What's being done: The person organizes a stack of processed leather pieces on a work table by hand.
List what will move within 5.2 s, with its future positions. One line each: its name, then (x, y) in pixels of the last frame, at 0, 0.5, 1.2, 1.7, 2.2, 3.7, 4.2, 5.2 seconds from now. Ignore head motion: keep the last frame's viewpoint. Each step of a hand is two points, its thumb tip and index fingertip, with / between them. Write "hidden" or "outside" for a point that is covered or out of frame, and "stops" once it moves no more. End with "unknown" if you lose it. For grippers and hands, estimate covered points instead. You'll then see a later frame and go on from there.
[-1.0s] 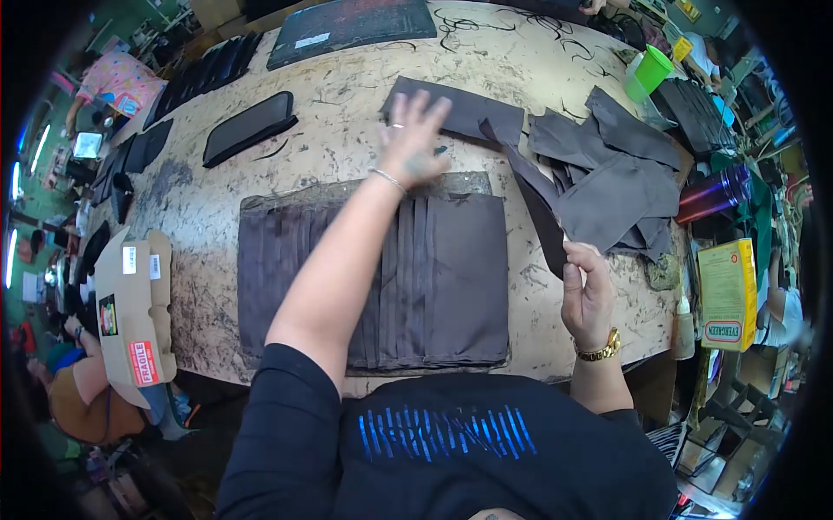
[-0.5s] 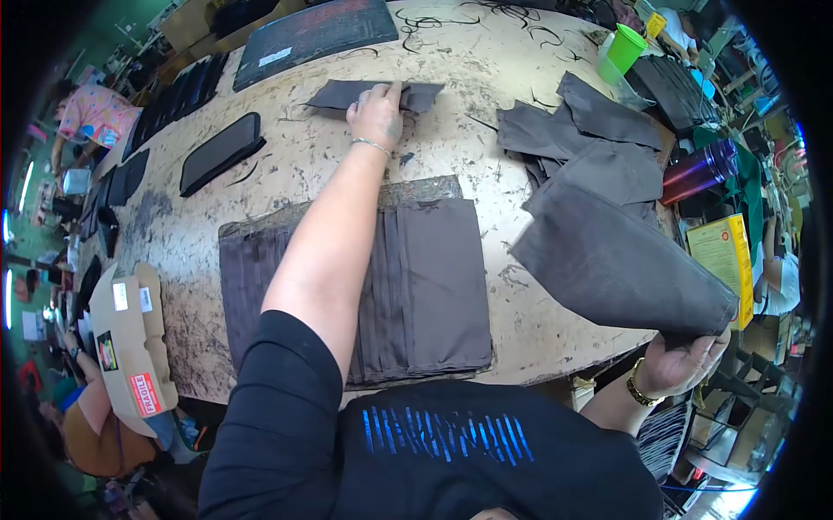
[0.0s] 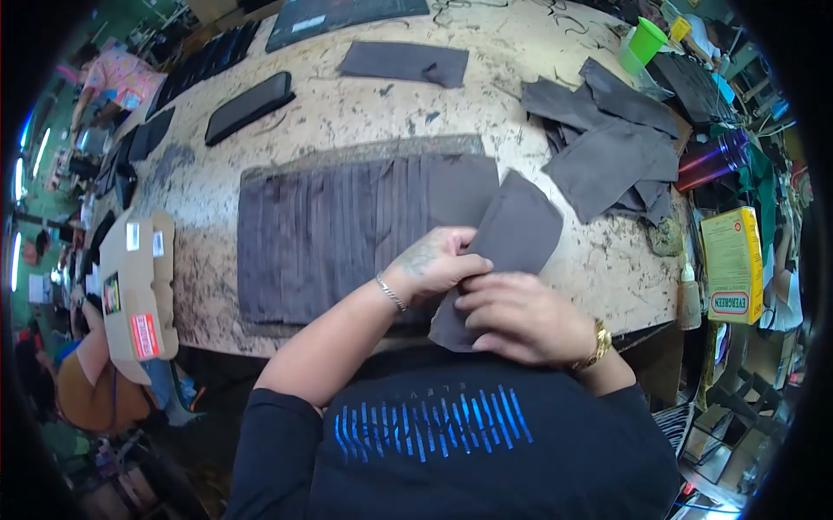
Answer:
dark brown rectangular leather piece: (505, 250) (505, 297) (474, 243) (475, 238) (475, 238) hidden hidden hidden
dark brown rectangular leather piece: (405, 62) (405, 62) (405, 62) (405, 62) (390, 60) (509, 352) (521, 261) (487, 258)
left hand: (484, 246)/(493, 257) (475, 317)/(471, 274) (442, 286)/(433, 250) (449, 290)/(438, 261) (394, 255)/(373, 223) (504, 346)/(512, 307) (485, 337)/(462, 293) (458, 323)/(433, 309)
right hand: (495, 329)/(493, 307) (549, 210)/(537, 187) (489, 181)/(497, 173) (488, 163)/(509, 134) (432, 66)/(442, 64) (597, 265)/(597, 234) (553, 164)/(554, 152) (475, 189)/(482, 143)

